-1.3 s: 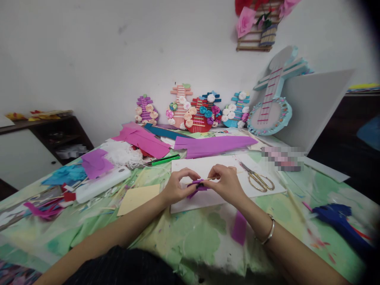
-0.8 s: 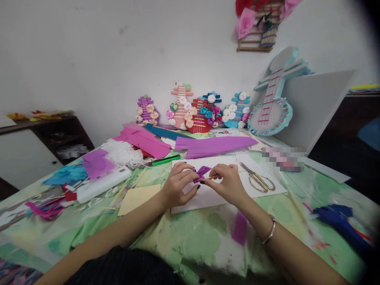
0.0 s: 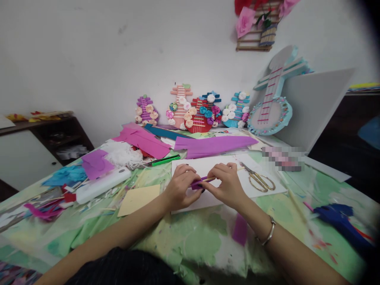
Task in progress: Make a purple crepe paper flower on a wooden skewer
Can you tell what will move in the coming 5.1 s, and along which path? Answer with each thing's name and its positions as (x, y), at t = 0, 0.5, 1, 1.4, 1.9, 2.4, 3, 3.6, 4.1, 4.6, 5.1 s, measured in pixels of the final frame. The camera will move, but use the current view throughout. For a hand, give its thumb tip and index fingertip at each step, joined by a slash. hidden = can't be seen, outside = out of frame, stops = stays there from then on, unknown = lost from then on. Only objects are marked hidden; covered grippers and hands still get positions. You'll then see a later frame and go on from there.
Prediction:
purple crepe paper flower: (199, 184) (201, 177) (200, 177) (200, 179) (206, 186) (205, 190) (206, 189) (203, 189) (203, 190) stops
left hand: (201, 189)/(201, 183) (197, 184)/(200, 182) (197, 184)/(199, 185) (198, 183)/(199, 185) (199, 179)/(198, 179) (200, 180)/(200, 181) (200, 179)/(201, 180) (203, 187)/(202, 176) (203, 186)/(202, 176) (200, 176)/(202, 178) (200, 179)/(204, 177)
right hand: (201, 181)/(210, 182) (199, 182)/(208, 183) (198, 183)/(206, 185) (199, 182)/(206, 184) (208, 175)/(205, 177) (203, 183)/(203, 183) (204, 180)/(204, 184) (205, 183)/(205, 185) (204, 182)/(202, 184) (206, 175)/(212, 174) (208, 176)/(221, 183)

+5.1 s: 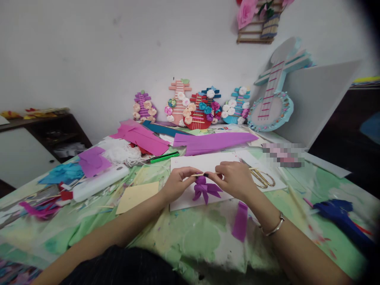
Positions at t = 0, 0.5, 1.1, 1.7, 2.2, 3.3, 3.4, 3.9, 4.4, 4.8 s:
purple crepe paper flower: (204, 188) (203, 189) (198, 190) (198, 190) (198, 189) (199, 185) (199, 185) (200, 179) (200, 176) (200, 180)
right hand: (208, 173)/(221, 180) (207, 174)/(221, 180) (205, 172)/(217, 179) (203, 173)/(213, 178) (205, 170)/(215, 179) (202, 171)/(215, 177) (203, 171)/(214, 176) (203, 172)/(214, 175) (202, 173)/(212, 174) (203, 174)/(209, 174)

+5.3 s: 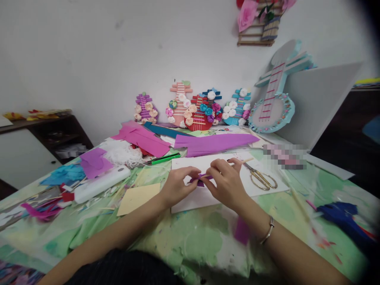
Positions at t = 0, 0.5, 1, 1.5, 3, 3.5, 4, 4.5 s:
purple crepe paper flower: (201, 180) (198, 176) (199, 178) (202, 183) (208, 184) stops
wooden skewer: (224, 169) (215, 153) (213, 152) (212, 153) (211, 158) (211, 158) (212, 162) (212, 163)
left hand: (196, 179)/(201, 174) (196, 174)/(192, 171) (198, 177)/(192, 171) (200, 179)/(193, 173) (203, 185)/(193, 179) (202, 187)/(193, 180) (203, 192)/(196, 180) (202, 192)/(196, 181)
right hand: (205, 174)/(208, 176) (199, 177)/(199, 178) (203, 175)/(204, 180) (203, 178)/(204, 183) (212, 163)/(210, 168) (207, 168)/(206, 171) (204, 174)/(205, 178) (209, 168)/(208, 169)

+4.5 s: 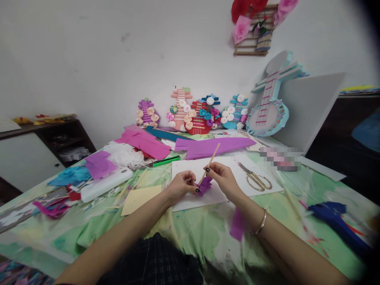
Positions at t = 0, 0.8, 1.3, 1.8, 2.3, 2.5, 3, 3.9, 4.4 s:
wooden skewer: (209, 165) (210, 167) (210, 167) (210, 167) (211, 167) (211, 167) (227, 156) (202, 160) (200, 160)
right hand: (206, 169)/(206, 171) (206, 171)/(205, 171) (206, 171)/(204, 170) (206, 171)/(205, 171) (207, 169)/(206, 171) (208, 167)/(207, 170) (229, 153)/(227, 154) (204, 178)/(202, 176) (200, 177)/(197, 176)

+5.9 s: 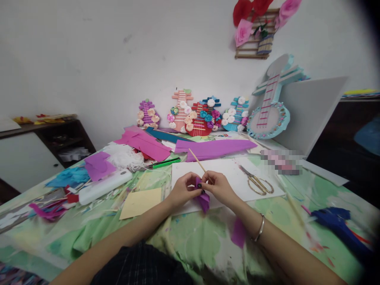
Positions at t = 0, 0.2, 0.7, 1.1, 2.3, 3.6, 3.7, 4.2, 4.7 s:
purple crepe paper flower: (202, 196) (205, 191) (203, 189) (205, 190) (201, 184) (204, 190) stops
left hand: (204, 192)/(201, 183) (204, 188)/(202, 180) stops

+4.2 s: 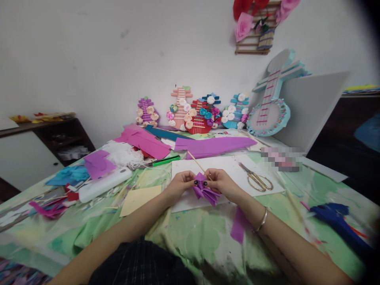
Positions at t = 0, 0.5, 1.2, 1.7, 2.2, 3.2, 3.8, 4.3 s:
wooden skewer: (199, 166) (201, 165) (201, 169) (207, 169) (210, 175) (211, 174) (212, 176) (213, 179)
left hand: (201, 182)/(197, 182) (201, 183)/(197, 182) (201, 184)/(196, 181) (198, 180)/(197, 178) (197, 179)/(197, 174) (197, 178)/(196, 176) (198, 182)/(194, 176) (200, 184)/(197, 179)
right hand: (201, 183)/(205, 182) (201, 184)/(205, 182) (201, 185)/(203, 185) (218, 175)/(209, 165) (220, 175)/(212, 177) (214, 172)/(211, 176) (206, 173)/(212, 181) (202, 176)/(212, 184)

